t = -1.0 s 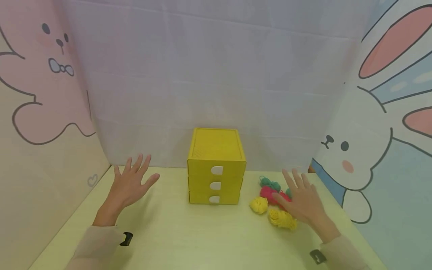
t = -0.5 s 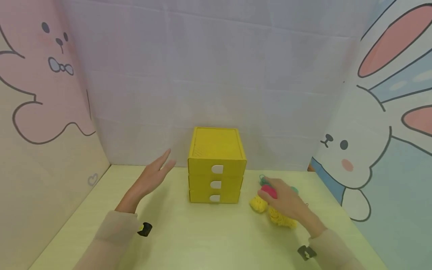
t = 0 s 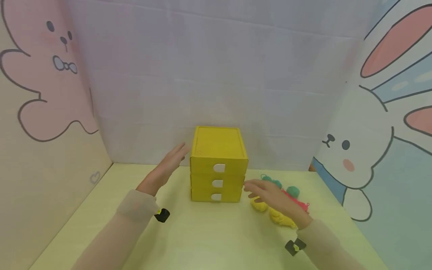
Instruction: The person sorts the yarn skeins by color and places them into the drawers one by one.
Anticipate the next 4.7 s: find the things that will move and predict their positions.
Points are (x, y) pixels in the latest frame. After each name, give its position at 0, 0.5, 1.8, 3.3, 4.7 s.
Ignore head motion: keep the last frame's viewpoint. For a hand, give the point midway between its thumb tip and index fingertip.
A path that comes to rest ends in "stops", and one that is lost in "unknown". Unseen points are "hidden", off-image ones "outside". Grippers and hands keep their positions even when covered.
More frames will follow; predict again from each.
yellow drawer with white handle: (219, 166) (219, 166) (219, 165) (219, 170) (219, 186)
left hand: (186, 143) (192, 141) (196, 138) stops
right hand: (243, 184) (227, 180) (213, 170) (214, 176) (213, 198)

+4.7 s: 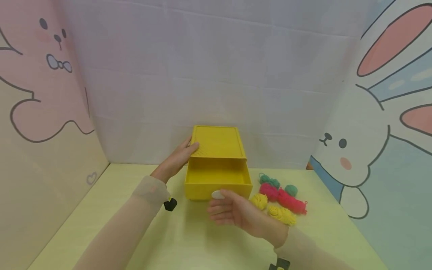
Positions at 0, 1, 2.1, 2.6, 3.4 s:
long yellow yarn skein: (282, 215) (282, 215) (278, 213) (278, 213) (270, 178)
right hand: (212, 198) (225, 208) (272, 212) (274, 215) (264, 180)

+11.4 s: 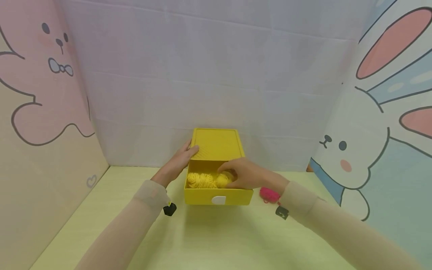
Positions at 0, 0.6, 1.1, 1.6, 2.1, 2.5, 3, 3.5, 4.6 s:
yellow drawer with white handle: (218, 191) (218, 191) (218, 191) (218, 191) (218, 191) (218, 191) (219, 189) (219, 181) (218, 168)
right hand: (220, 181) (235, 168) (249, 171) (253, 191) (242, 215) (225, 209) (215, 200) (215, 189) (214, 172)

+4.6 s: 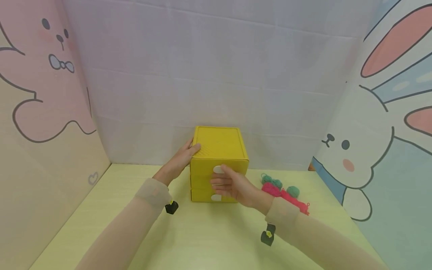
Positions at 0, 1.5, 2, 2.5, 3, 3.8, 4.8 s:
yellow drawer with white handle: (209, 183) (209, 183) (209, 183) (209, 183) (209, 183) (217, 182) (218, 187)
right hand: (215, 171) (227, 182) (227, 186) (224, 189) (218, 187) (213, 185) (214, 192)

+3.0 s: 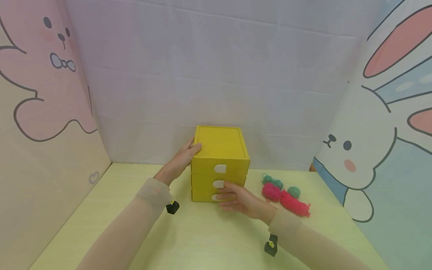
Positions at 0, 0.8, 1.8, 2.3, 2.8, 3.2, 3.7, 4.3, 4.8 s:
yellow drawer with white handle: (218, 183) (218, 182) (218, 187) (218, 191) (219, 198) (219, 202) stops
right hand: (219, 187) (214, 186) (215, 192) (215, 199) (216, 207) (215, 213) (216, 215) (237, 223) (263, 221)

